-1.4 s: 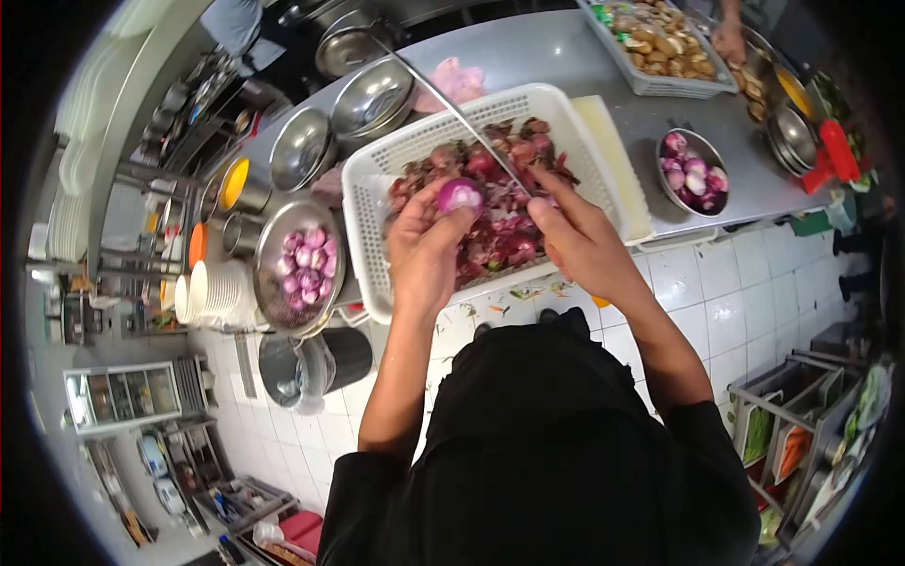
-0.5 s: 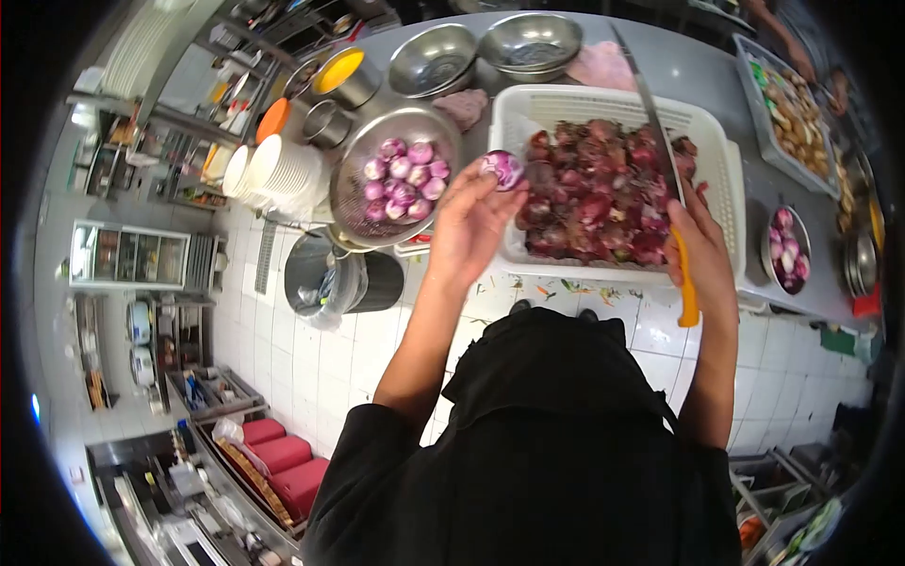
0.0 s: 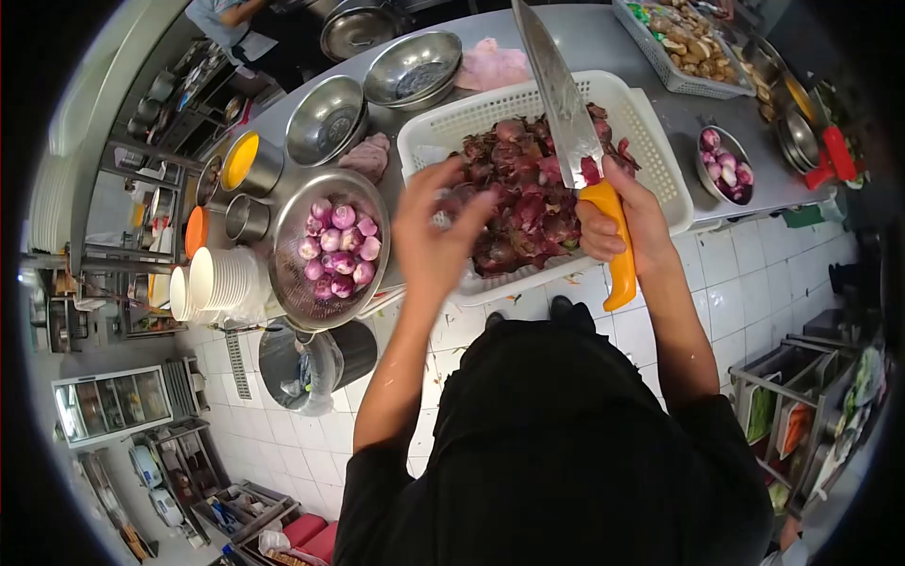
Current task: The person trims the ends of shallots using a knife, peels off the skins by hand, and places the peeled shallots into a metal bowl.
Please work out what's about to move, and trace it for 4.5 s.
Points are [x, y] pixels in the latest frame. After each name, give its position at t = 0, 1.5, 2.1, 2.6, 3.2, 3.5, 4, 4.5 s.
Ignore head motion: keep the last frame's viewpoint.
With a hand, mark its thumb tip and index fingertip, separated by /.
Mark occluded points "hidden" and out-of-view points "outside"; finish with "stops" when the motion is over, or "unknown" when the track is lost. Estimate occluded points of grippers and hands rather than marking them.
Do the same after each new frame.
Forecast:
large knife with orange handle: [577, 146] [617, 159] [534, 195] [529, 202] [544, 164] [526, 169] [476, 180] [472, 178]
large shallot with pale flesh: hidden [496, 132] [482, 150] [486, 162] [489, 187] [483, 187] [494, 184] [492, 183]
left hand: [483, 197]/[457, 163] [481, 120]/[488, 125] [462, 151]/[478, 141] [480, 172]/[460, 162] [477, 199]/[473, 171] [485, 192]/[473, 164] [503, 203]/[491, 181] [504, 204]/[491, 180]
right hand: [612, 155]/[614, 217] [643, 195]/[632, 163] [582, 248]/[588, 197] [576, 258]/[587, 204] [566, 185]/[561, 168] [568, 207]/[552, 186] [545, 235]/[537, 175] [542, 234]/[530, 174]

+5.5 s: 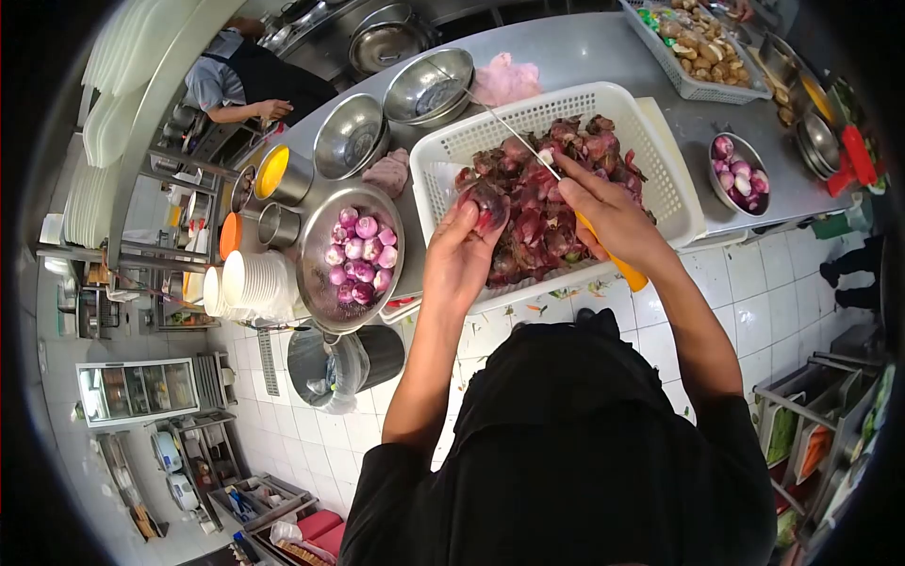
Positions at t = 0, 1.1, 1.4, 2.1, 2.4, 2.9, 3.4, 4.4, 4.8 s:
large knife with orange handle: [537, 157] [511, 183] [499, 200] [518, 175] [510, 201] [492, 213] [473, 190] [554, 163] [578, 149]
left hand: [466, 206]/[478, 187] [482, 204]/[472, 195] [493, 208]/[473, 195] [488, 212]/[481, 181] [489, 207]/[482, 184] [480, 210]/[477, 199] [483, 219]/[481, 200] [452, 201]/[478, 182] [502, 218]/[491, 187]
right hand: [565, 182]/[557, 165] [545, 211]/[533, 213] [533, 222]/[519, 199] [543, 196]/[532, 213] [542, 222]/[544, 208] [538, 247]/[546, 214] [510, 218]/[518, 198] [569, 177]/[573, 194] [599, 180]/[613, 140]

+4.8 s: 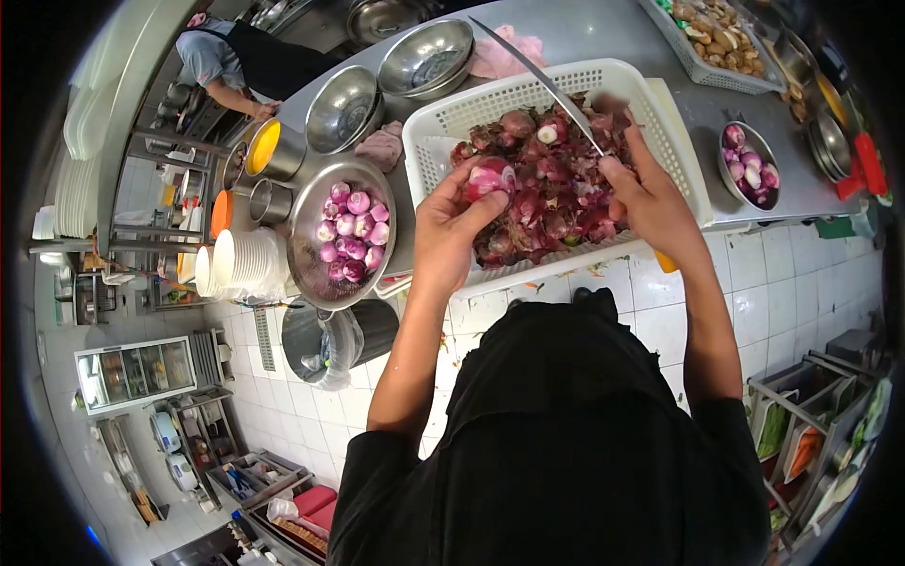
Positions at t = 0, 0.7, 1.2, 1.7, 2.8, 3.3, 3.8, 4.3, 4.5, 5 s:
large knife with orange handle: [583, 127] [547, 149] [580, 137] [550, 159] [473, 187] [481, 163] [551, 145] [563, 144] [531, 156] [490, 165]
large shallot with pale flesh: [489, 181] [517, 179] [520, 192] [596, 205] [504, 195] [497, 196] [488, 198] [473, 189] [488, 186] [505, 196]
left hand: [497, 198]/[487, 164] [514, 176]/[516, 159] [513, 196]/[518, 166] [624, 185]/[613, 182] [519, 204]/[516, 179] [511, 210]/[493, 175] [493, 218]/[466, 176] [477, 204]/[461, 166] [500, 200]/[477, 165] [519, 212]/[501, 175]
right hand: [605, 162]/[622, 120] [578, 187]/[581, 165] [610, 187]/[635, 139] [615, 233]/[635, 134] [540, 251]/[549, 175] [538, 219]/[532, 181] [577, 165]/[567, 195] [576, 166]/[565, 150] [564, 194]/[551, 175] [541, 225]/[540, 180]

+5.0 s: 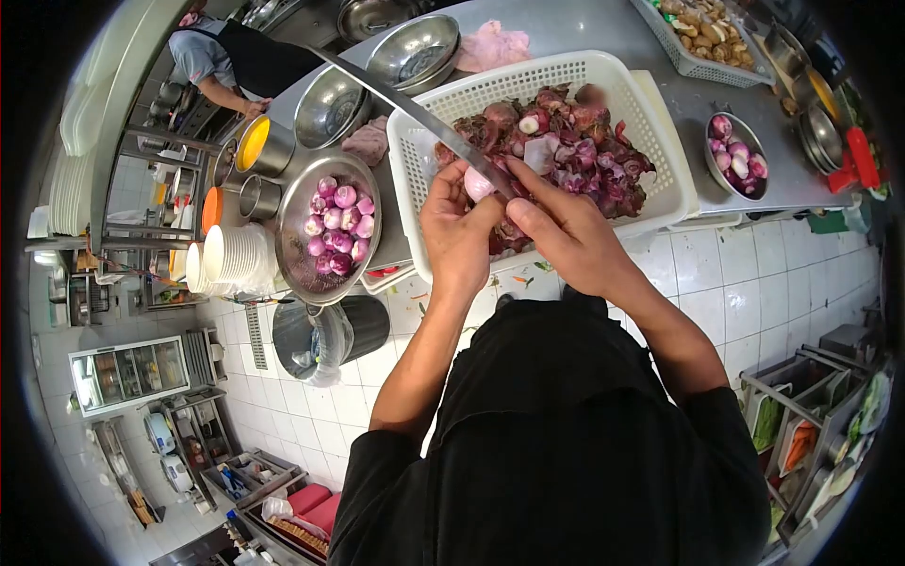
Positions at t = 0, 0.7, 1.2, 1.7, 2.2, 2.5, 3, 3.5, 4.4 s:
large knife with orange handle: [467, 151] [529, 132] [491, 148] [504, 137] [528, 123] [500, 142] [453, 151] [445, 158] [501, 134]
left hand: [497, 198]/[479, 162] [485, 203]/[464, 160] [499, 196]/[485, 161] [496, 202]/[477, 164] [493, 186]/[470, 152] [508, 187]/[480, 148] [495, 193]/[479, 154] [484, 191]/[469, 153] [462, 178]/[462, 154]
right hand: [516, 208]/[518, 167] [551, 150]/[542, 132] [531, 182]/[515, 162] [539, 168]/[520, 171] [557, 150]/[549, 134] [539, 177]/[529, 155] [519, 203]/[512, 159] [511, 211]/[505, 164] [535, 175]/[528, 150]

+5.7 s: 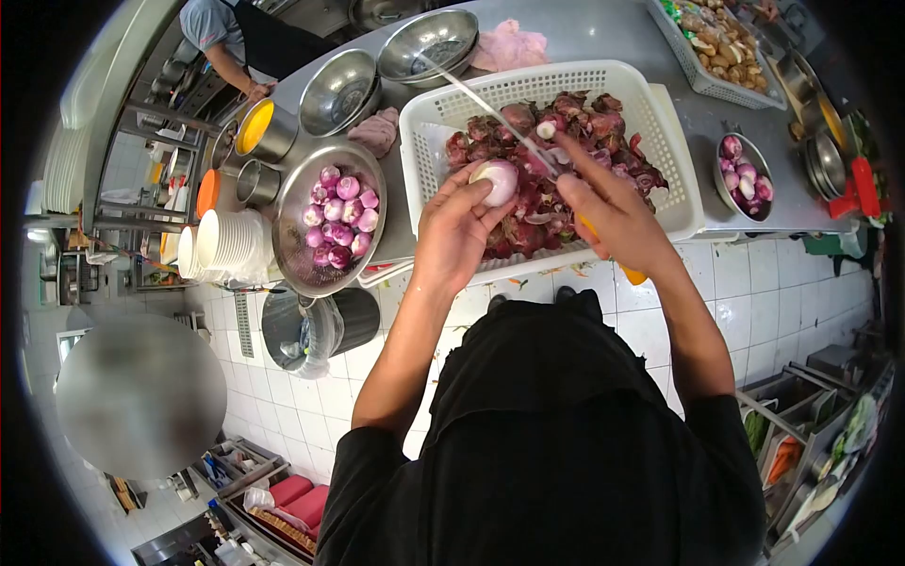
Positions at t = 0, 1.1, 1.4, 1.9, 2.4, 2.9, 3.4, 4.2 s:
large knife with orange handle: [533, 149] [595, 131] [596, 126] [644, 127] [617, 143] [624, 160] [616, 157] [541, 202]
large shallot with pale flesh: [493, 183] [422, 201] [338, 219] [347, 229] stops
small red shallot: hidden hidden hidden hidden hidden hidden [477, 217] [467, 162]
left hand: [482, 184]/[489, 162] [408, 214]/[396, 183] [339, 218]/[328, 205] [459, 194]/[470, 159] [456, 143]/[444, 108] [469, 246]/[476, 231] [475, 241]/[468, 196] [471, 159]/[481, 147]
right hand: [561, 185]/[558, 153] [602, 147]/[594, 128] [618, 137]/[605, 149] [651, 184]/[655, 143] [631, 189]/[638, 148] [634, 197]/[640, 156] [633, 206]/[641, 162] [580, 258]/[595, 209]

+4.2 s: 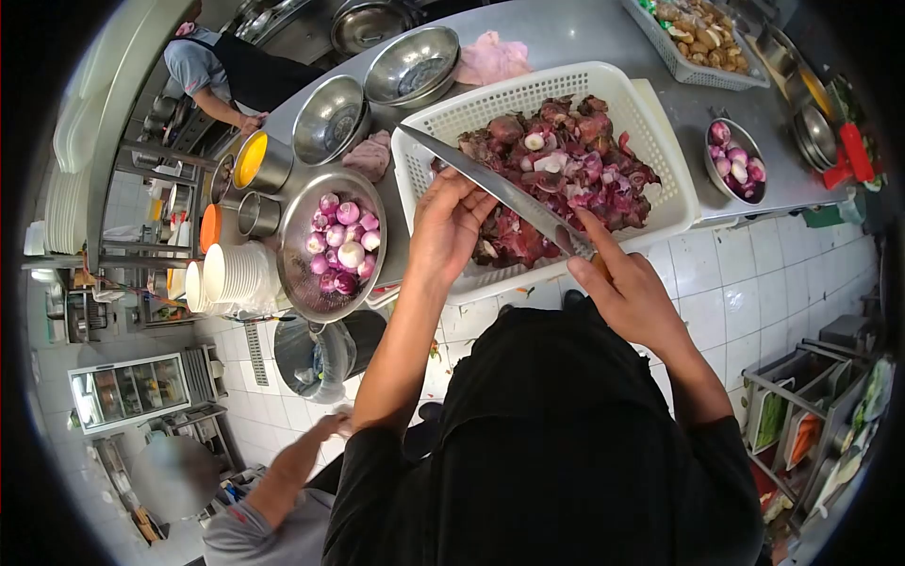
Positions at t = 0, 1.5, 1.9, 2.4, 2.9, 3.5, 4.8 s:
large knife with orange handle: [534, 214] [514, 156] [521, 146] [564, 142] [463, 156] [489, 164] [450, 184]
small red shallot: [460, 181] [476, 201] [467, 198] [462, 188] [483, 187] [494, 196] [489, 200]
left hand: [462, 178]/[471, 165] [461, 214]/[468, 186] [453, 201]/[460, 179] [456, 200]/[450, 188] [483, 204]/[473, 183] [497, 205]/[484, 186] [473, 211]/[483, 191]
right hand: [577, 265]/[588, 214] [545, 174]/[557, 222] [555, 177]/[536, 170] [573, 157]/[567, 133] [521, 212]/[526, 171] [542, 217]/[536, 174] [531, 235]/[520, 187]

